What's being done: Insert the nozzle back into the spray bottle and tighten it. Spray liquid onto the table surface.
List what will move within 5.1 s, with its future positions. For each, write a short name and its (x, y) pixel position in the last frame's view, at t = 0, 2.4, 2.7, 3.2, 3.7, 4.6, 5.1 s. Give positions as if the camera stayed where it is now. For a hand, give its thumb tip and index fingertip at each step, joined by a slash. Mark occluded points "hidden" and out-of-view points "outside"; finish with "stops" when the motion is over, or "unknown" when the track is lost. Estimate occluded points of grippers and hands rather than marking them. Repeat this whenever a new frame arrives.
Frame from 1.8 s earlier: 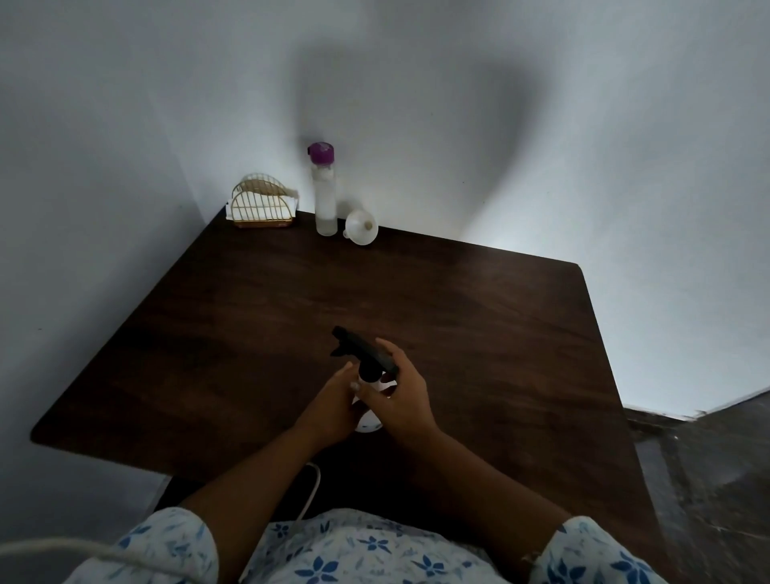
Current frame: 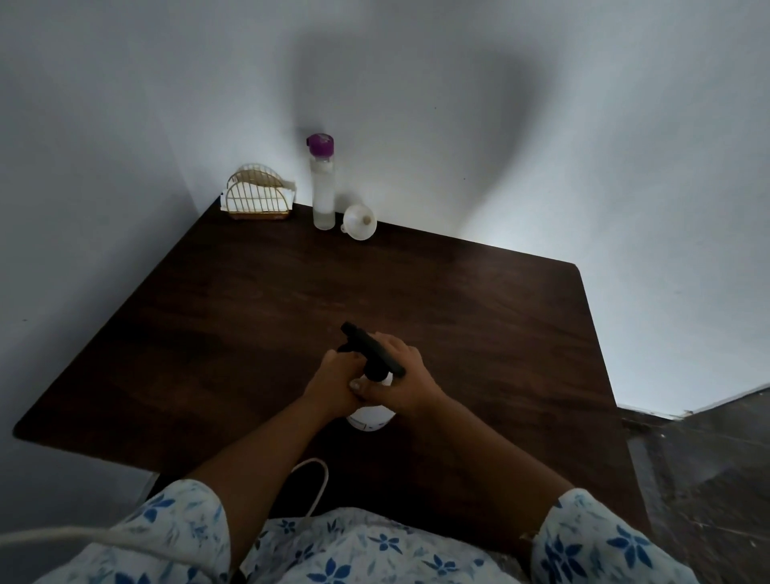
white spray bottle with black trigger nozzle: (374, 385) (350, 395) (353, 389) (412, 437) (487, 473) (494, 483) (494, 483)
left hand: (380, 383)/(378, 382) (353, 378)/(348, 357) (373, 395)/(362, 363) (351, 397)/(332, 383) (415, 460)/(383, 444) (401, 443)/(377, 453) (403, 449)/(377, 460)
right hand: (345, 380)/(356, 327) (322, 342)/(331, 344) (344, 343)/(348, 335) (402, 371)/(401, 381) (470, 413)/(459, 426) (467, 430)/(462, 423) (467, 436)/(466, 414)

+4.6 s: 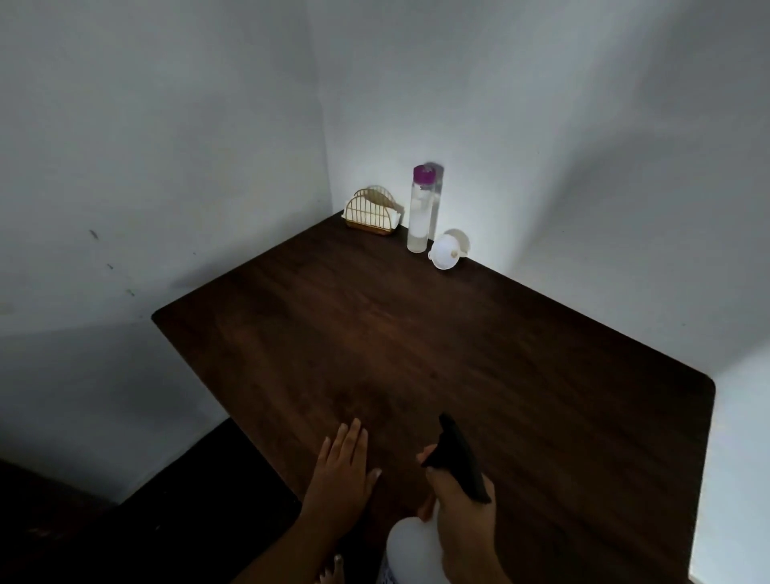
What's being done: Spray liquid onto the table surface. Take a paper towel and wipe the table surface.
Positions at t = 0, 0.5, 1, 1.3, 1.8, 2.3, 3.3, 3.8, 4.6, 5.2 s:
white spray bottle with black trigger nozzle: (423, 538) (422, 538) (474, 577) outside outside outside (480, 342) (509, 292) (522, 280) (522, 284)
left hand: (375, 457)/(358, 461) (377, 468)/(357, 469) (433, 503)/(418, 468) (457, 507)/(437, 483) (459, 510)/(436, 496) (452, 513)/(428, 492) (484, 359)/(480, 306) (506, 306)/(498, 257) (505, 277)/(501, 252) (397, 267)/(390, 226)
right hand: (424, 467)/(422, 457) (421, 473)/(430, 451) (464, 506)/(469, 489) (531, 563)/(531, 551) (531, 578)/(533, 558) (520, 554)/(531, 516) (476, 296)/(488, 282) (501, 247)/(515, 248) (515, 244)/(561, 245) (397, 242)/(435, 233)

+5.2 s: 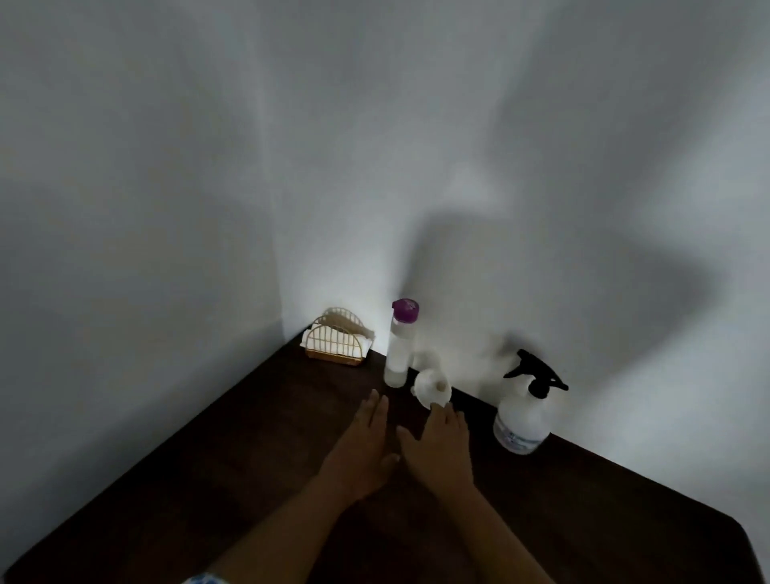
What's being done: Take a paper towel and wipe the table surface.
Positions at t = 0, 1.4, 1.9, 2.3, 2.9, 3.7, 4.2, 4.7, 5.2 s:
white paper towel: hidden hidden (315, 315) (324, 300) (319, 325) (303, 418) (294, 431) (262, 458) (249, 458)
left hand: (400, 447)/(382, 388) (303, 363)/(297, 334) (306, 358)/(302, 331) (304, 353)/(297, 326) (313, 334)/(305, 307) (302, 392)/(313, 379) (286, 420)/(287, 409) (250, 450)/(238, 448) (250, 459)/(247, 449)
right hand: (401, 420)/(441, 397) (322, 321)/(329, 328) (324, 299)/(322, 308) (339, 289)/(338, 287) (337, 316)/(342, 302) (321, 408)/(307, 401) (295, 423)/(305, 405) (271, 445)/(273, 441) (246, 452)/(241, 464)

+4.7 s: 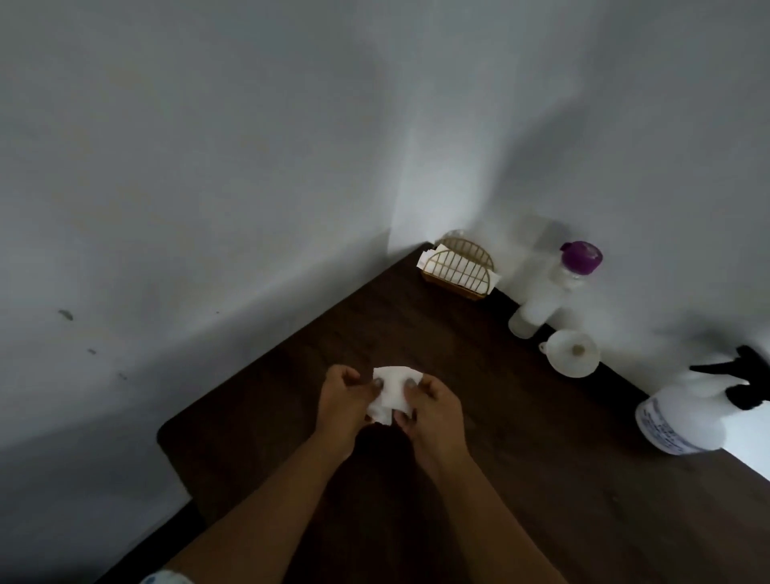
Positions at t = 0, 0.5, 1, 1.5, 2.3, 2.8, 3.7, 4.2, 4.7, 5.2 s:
white paper towel: (393, 393) (377, 386) (381, 419) (347, 375) (416, 364) (447, 343) (470, 453) (491, 473) (493, 512) outside
left hand: (382, 381)/(367, 375) (376, 388)/(373, 377) (328, 408)/(333, 389) (294, 418)/(302, 393) (326, 432)/(306, 410) (358, 445)/(337, 425) (388, 482)/(365, 453) (382, 531)/(360, 492) outside/(364, 523) outside/(396, 544)
right hand: (405, 383)/(404, 376) (376, 381)/(370, 392) (380, 470)/(373, 428) (323, 414)/(333, 371) (384, 389)/(408, 355) (415, 364)/(437, 337) (432, 493)/(458, 441) (456, 510)/(480, 459) (458, 562)/(478, 499) outside/(503, 572)

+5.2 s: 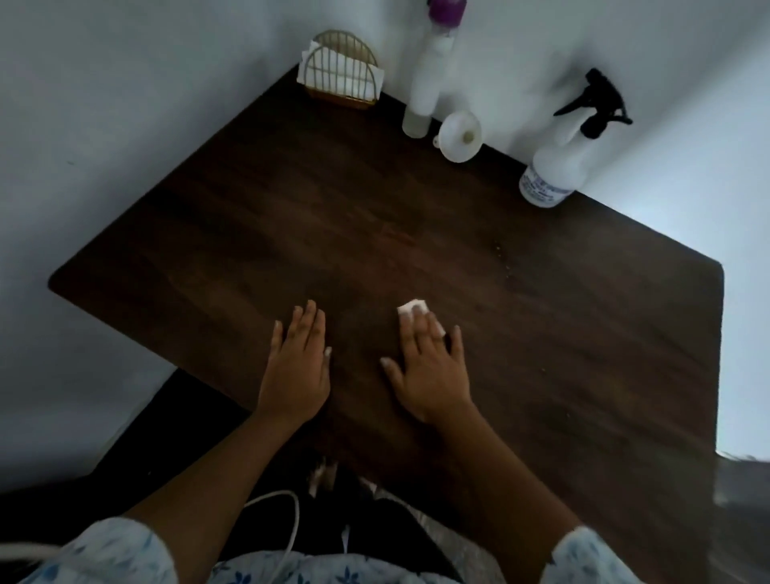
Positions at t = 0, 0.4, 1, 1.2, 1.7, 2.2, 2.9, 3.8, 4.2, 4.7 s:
white paper towel: (417, 315) (395, 373) (389, 418) (401, 367) (484, 333) (541, 241) (505, 228) (507, 350) (510, 362) (527, 380)
left hand: (329, 346)/(316, 314) (354, 355)/(341, 324) (355, 359)/(324, 328) (361, 359)/(330, 328) (438, 322)/(409, 288) (450, 302)/(418, 270) (416, 309)/(381, 278) (472, 382)/(438, 338) (493, 419)/(457, 364) (491, 443)/(457, 389)
right hand: (384, 356)/(406, 308) (357, 439)/(384, 376) (376, 507)/(374, 437) (374, 429)/(380, 364) (444, 380)/(467, 347) (498, 261)/(529, 233) (456, 246)/(494, 222) (465, 417)/(488, 355) (471, 408)/(496, 349) (496, 434)/(510, 370)

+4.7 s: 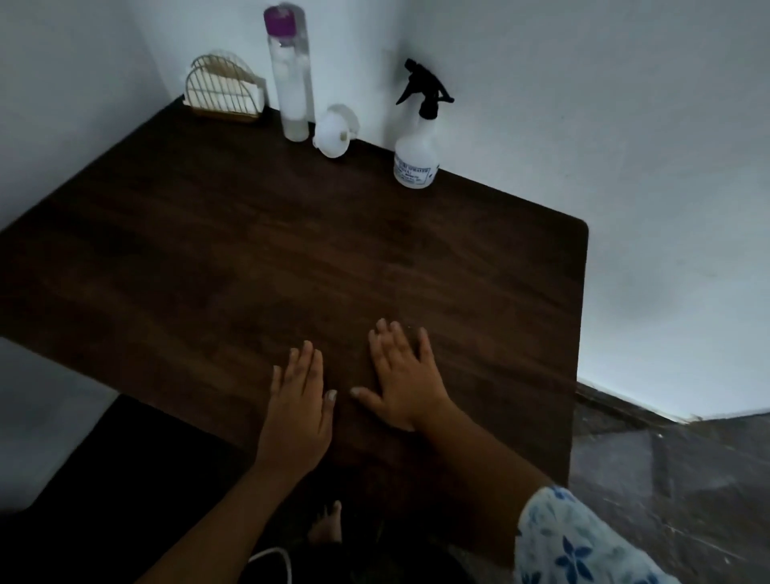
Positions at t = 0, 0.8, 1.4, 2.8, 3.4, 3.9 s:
white paper towel: (384, 334) (478, 296) (449, 253) (519, 267) (546, 339) (632, 344)
left hand: (333, 387)/(315, 348) (400, 405)/(361, 376) (419, 363)/(379, 339) (459, 346)/(418, 318) (513, 342)/(488, 308) (614, 362)/(592, 324)
right hand: (353, 384)/(373, 328) (451, 331)/(464, 289) (427, 287)/(436, 248) (486, 292)/(506, 259) (535, 370)/(531, 329) (638, 351)/(631, 342)

